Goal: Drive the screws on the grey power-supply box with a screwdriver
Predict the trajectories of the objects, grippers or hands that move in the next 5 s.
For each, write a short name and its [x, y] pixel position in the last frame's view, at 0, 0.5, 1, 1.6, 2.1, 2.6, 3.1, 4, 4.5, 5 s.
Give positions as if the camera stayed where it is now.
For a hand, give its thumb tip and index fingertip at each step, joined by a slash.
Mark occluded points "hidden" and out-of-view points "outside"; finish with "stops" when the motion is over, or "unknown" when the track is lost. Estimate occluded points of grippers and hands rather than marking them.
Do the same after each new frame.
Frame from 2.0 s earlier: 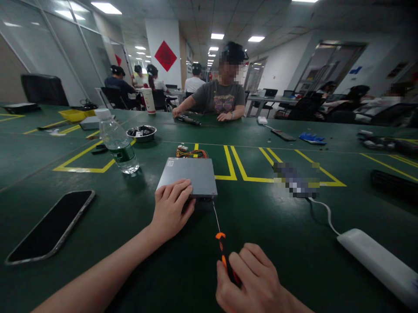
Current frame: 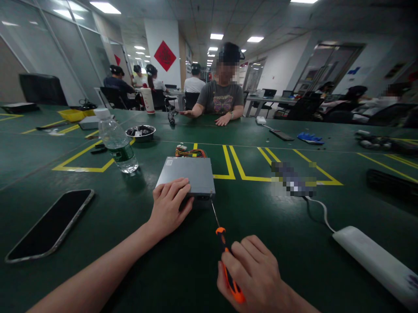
orange and black screwdriver: [223, 243] [223, 244] [222, 244] [209, 245] [208, 243] [203, 244] stops
right hand: [224, 262]/[220, 260] [225, 263]/[220, 261] [221, 268]/[216, 263] [215, 264]/[206, 263] [211, 263]/[204, 258] [205, 266]/[195, 264] [192, 284]/[192, 265] [186, 285]/[196, 256] [189, 277]/[193, 266] [197, 269]/[194, 264]

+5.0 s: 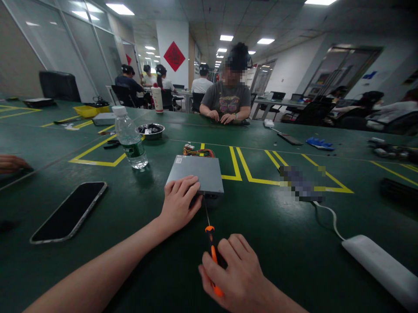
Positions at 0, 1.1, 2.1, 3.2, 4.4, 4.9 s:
right hand: [207, 263]/[204, 258] [214, 264]/[208, 255] [212, 263]/[205, 258] [211, 266]/[203, 261] [204, 266]/[207, 250] [206, 269]/[206, 247]

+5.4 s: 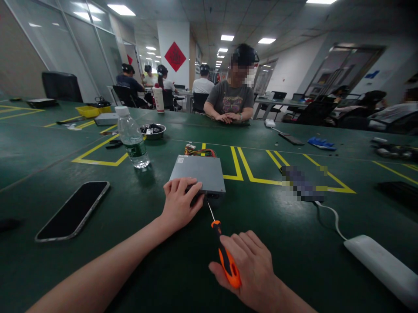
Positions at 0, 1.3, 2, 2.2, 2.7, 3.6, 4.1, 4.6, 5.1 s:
orange and black screwdriver: [219, 236] [218, 239] [214, 244] [218, 240] [207, 241] [228, 246] [229, 241] stops
right hand: [211, 264]/[215, 240] [220, 253]/[217, 250] [211, 257]/[212, 246] [214, 251]/[217, 246] [209, 265]/[198, 254] [230, 264]/[219, 254] [230, 260]/[221, 248] [229, 261]/[218, 251] [223, 260]/[226, 240]

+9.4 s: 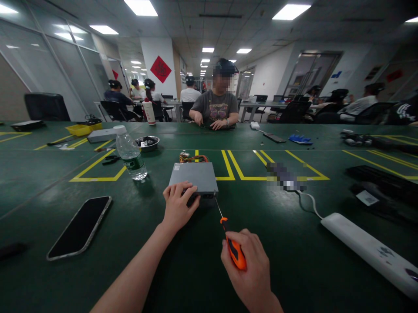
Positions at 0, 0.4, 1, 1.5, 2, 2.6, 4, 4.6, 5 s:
orange and black screwdriver: [227, 230] [228, 231] [226, 230] [223, 231] [225, 229] [218, 227] [210, 231] stops
right hand: [229, 242]/[227, 236] [229, 242]/[227, 237] [225, 242]/[224, 235] [225, 242]/[219, 238] [227, 240]/[223, 238] [218, 238]/[215, 237] [209, 253]/[206, 246] [209, 249]/[207, 242] [214, 248]/[209, 243]

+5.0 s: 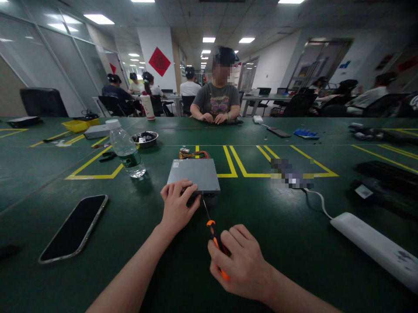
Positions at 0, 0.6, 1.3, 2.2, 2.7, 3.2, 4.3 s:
orange and black screwdriver: [214, 234] [214, 234] [216, 233] [216, 233] [217, 232] [217, 232] [237, 237]
right hand: [215, 254]/[210, 248] [212, 255]/[209, 244] [211, 253]/[211, 235] [209, 253]/[211, 236] [211, 253]/[212, 235] [212, 252]/[213, 236] [238, 254]/[235, 252]

